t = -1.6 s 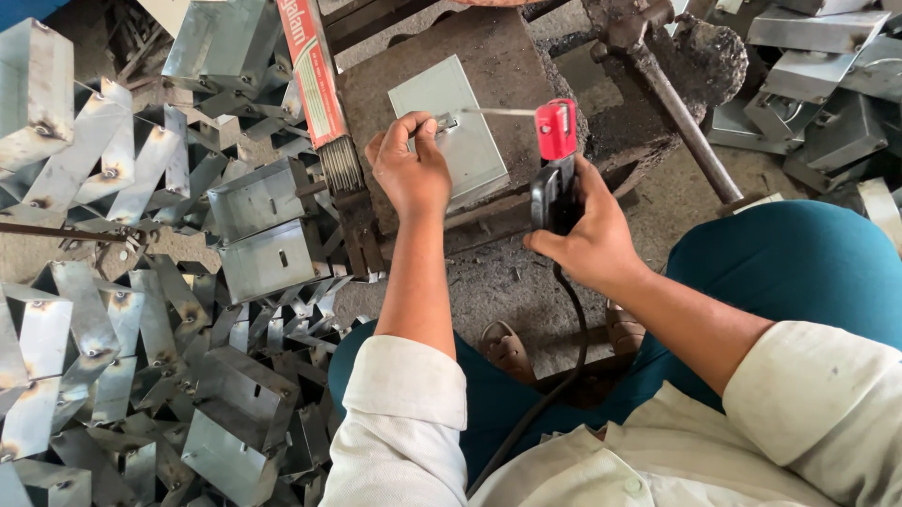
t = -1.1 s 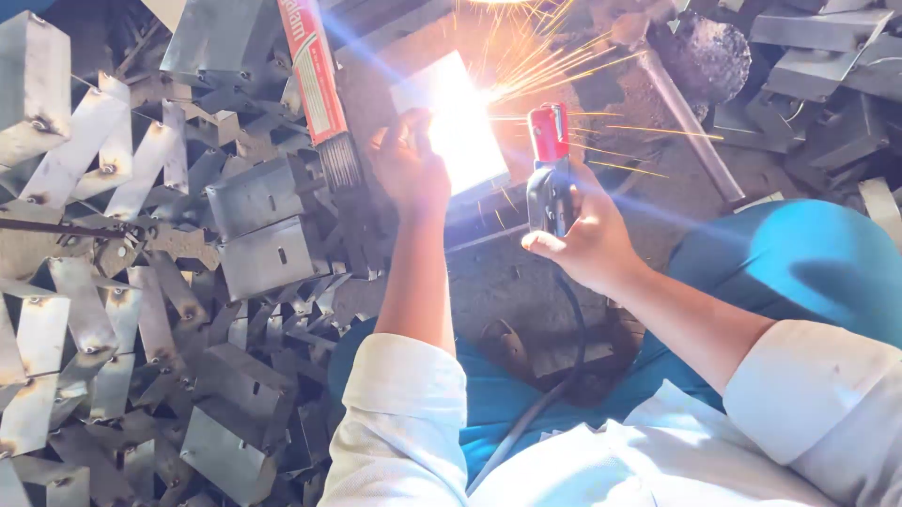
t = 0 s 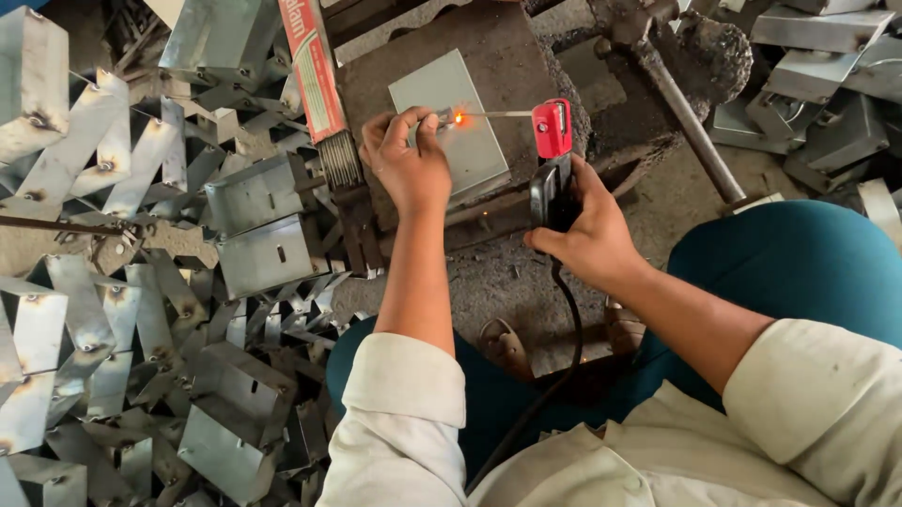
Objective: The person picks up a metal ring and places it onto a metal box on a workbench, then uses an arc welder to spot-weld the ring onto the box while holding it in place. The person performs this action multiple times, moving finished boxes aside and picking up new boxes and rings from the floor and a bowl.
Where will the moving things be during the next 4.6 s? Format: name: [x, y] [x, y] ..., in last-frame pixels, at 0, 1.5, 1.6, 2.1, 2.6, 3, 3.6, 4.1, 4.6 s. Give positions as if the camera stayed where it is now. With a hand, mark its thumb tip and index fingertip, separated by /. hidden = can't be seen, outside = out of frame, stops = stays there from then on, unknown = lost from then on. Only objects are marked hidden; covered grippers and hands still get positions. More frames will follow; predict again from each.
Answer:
red and black electrode holder: [552, 168] [567, 151] [564, 154] [554, 160] [549, 160] [547, 161] [644, 105] [677, 98] [675, 101]
slotted sheet metal box: [451, 130] [449, 129] [449, 129] [448, 126] [448, 126] [449, 128] [457, 139] [469, 143] [465, 130]
metal ring with tab: [444, 118] [442, 119] [442, 119] [441, 119] [436, 116] [436, 118] [454, 132] [472, 178] [466, 164]
left hand: [431, 121]/[427, 117] [431, 119]/[427, 119] [433, 120]/[427, 118] [418, 132]/[422, 125] [410, 131]/[424, 125] [409, 136]/[423, 130] [512, 183]/[423, 177] [430, 190]/[435, 174] [421, 194]/[451, 173]
right hand: [529, 236]/[561, 153] [535, 221]/[569, 138] [534, 224]/[564, 140] [532, 228]/[547, 153] [528, 229]/[537, 157] [528, 229]/[537, 157] [603, 158]/[639, 97] [636, 155]/[694, 92] [637, 148]/[683, 93]

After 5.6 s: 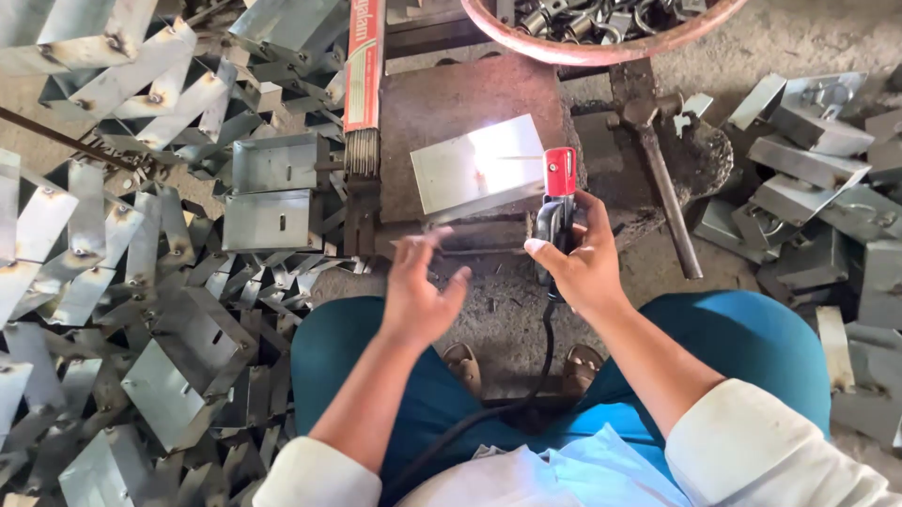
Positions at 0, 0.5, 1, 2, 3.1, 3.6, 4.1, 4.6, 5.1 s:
red and black electrode holder: [558, 208] [556, 207] [552, 213] [586, 194] [489, 244] stops
left hand: [462, 272]/[446, 232] [502, 327]/[503, 296] [507, 334]/[506, 303] [506, 343]/[509, 316] [505, 355]/[513, 322] [505, 354]/[512, 320] [507, 356]/[516, 321] [507, 357]/[513, 323] [506, 356]/[514, 316]
right hand: [533, 243]/[567, 194] [533, 246]/[566, 193] [530, 251]/[560, 197] [570, 223]/[598, 180] [493, 275]/[499, 229] [494, 275]/[503, 225] [494, 274]/[502, 227] stops

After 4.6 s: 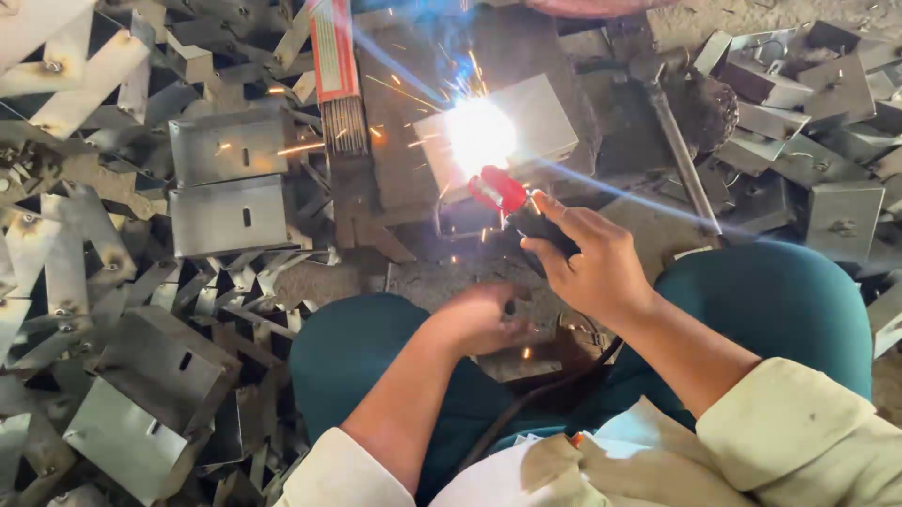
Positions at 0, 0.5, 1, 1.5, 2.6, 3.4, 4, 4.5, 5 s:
slotted sheet metal box: [496, 138] [496, 138] [496, 138] [496, 138] [467, 117] [572, 174] outside stops
metal ring with tab: hidden hidden hidden hidden [445, 119] [574, 193] outside stops
slotted sheet metal box: [230, 215] [230, 215] [230, 215] [230, 215] [230, 215] [230, 215] [230, 215] [230, 215] [234, 235]
left hand: [528, 331]/[525, 296] [527, 330]/[525, 289] [524, 326]/[527, 294] [527, 324]/[524, 289] [440, 182]/[415, 85] [611, 187]/[678, 125] [662, 214]/[645, 165] [494, 265]/[581, 242] [230, 269]/[227, 258]
right hand: [530, 244]/[539, 191] [533, 245]/[539, 197] [532, 240]/[542, 189] [535, 239]/[542, 187] [731, 351]/[733, 334] [824, 370]/[810, 385] outside/[901, 323] [554, 339]/[559, 258] [567, 256]/[586, 202]

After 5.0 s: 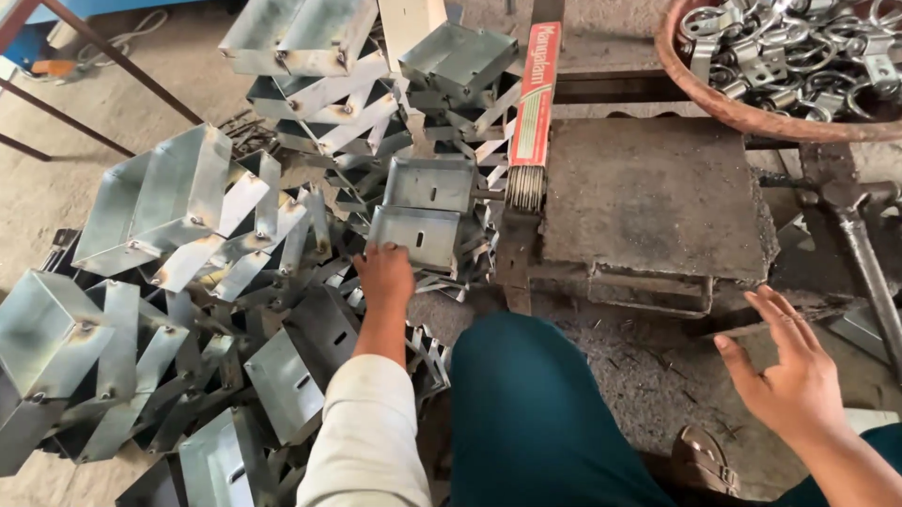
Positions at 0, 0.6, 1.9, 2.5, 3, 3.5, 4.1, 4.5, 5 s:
slotted sheet metal box: [414, 238] [538, 317] [749, 318] [714, 293] [714, 293] [697, 295] [674, 288] [678, 281] [687, 282]
metal ring with tab: hidden hidden [825, 28] [814, 135] [691, 237] [687, 254] [668, 241] [665, 251] [681, 253]
steel-handled hammer: [865, 268] [865, 268] [865, 268] [865, 268] outside outside [754, 318] outside outside
left hand: [402, 263]/[403, 254] [524, 301]/[514, 307] [866, 68]/[850, 30] [813, 99]/[804, 103] [698, 206]/[694, 208] [695, 220]/[691, 212] [680, 224]/[672, 215] [652, 223]/[648, 211] [669, 222]/[669, 208]
right hand: [723, 342]/[757, 295] [778, 323]/[810, 288] [746, 309]/[736, 316] [827, 296]/[829, 276] [888, 304]/outside outside [776, 397]/[786, 384] outside [874, 386]/[875, 374]

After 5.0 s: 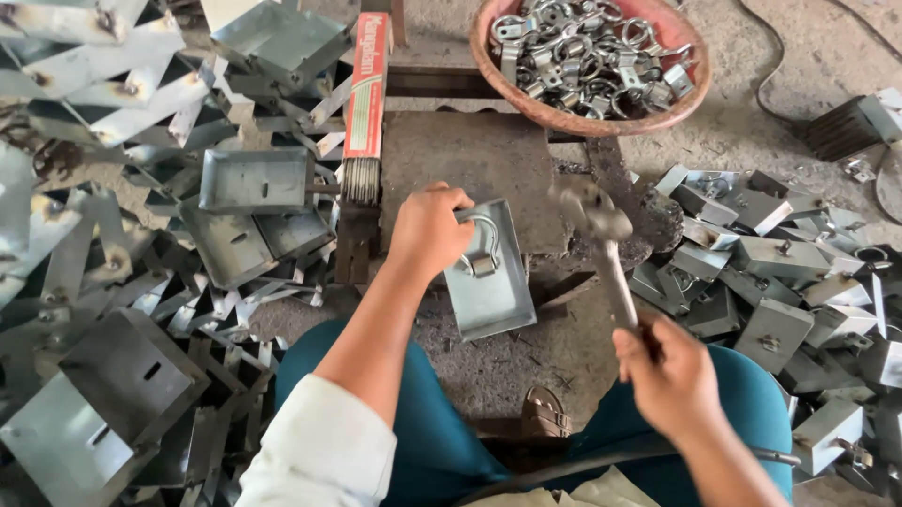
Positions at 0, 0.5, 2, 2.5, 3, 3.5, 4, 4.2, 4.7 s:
red and black electrode holder: hidden hidden hidden [654, 231] [639, 268] [616, 243] [610, 245] [603, 251] [584, 263]
slotted sheet metal box: [488, 270] [479, 227] [485, 219] [481, 209] stops
metal ring with tab: [479, 245] [480, 215] [481, 202] [479, 196] stops
steel-handled hammer: [610, 268] [660, 255] [738, 254] stops
left hand: [466, 218]/[465, 205] [482, 310]/[472, 286] [474, 199]/[475, 188] [466, 195]/[467, 187] [466, 194]/[468, 186] [465, 193]/[467, 187] [470, 191]/[470, 187] stops
right hand: [617, 334]/[619, 323] [650, 301]/[655, 276] unknown

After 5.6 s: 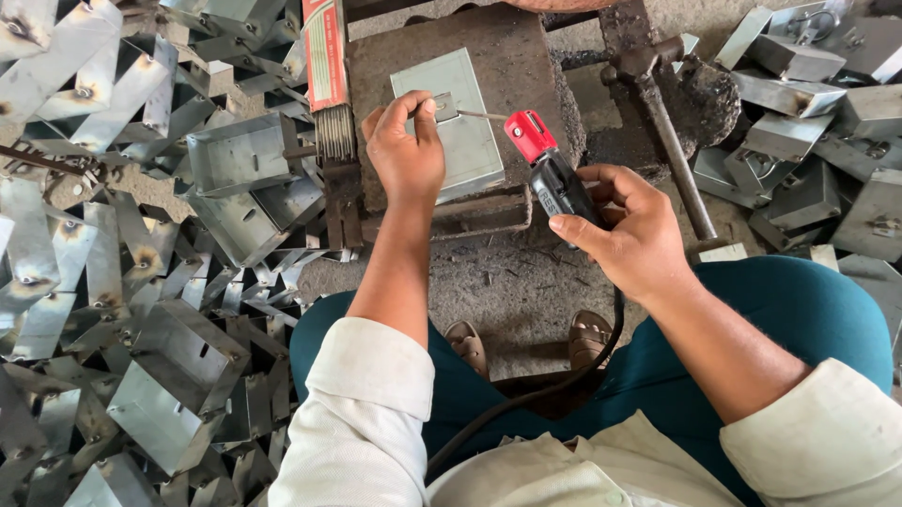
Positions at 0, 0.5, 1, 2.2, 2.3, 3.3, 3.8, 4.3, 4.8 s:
left hand: [431, 103]/[428, 98] [430, 103]/[427, 100] [430, 103]/[427, 99] [428, 103]/[424, 99] [429, 103]/[424, 99] [426, 105]/[423, 97] [427, 106]/[424, 98] [423, 106]/[421, 94] [429, 106]/[405, 91]

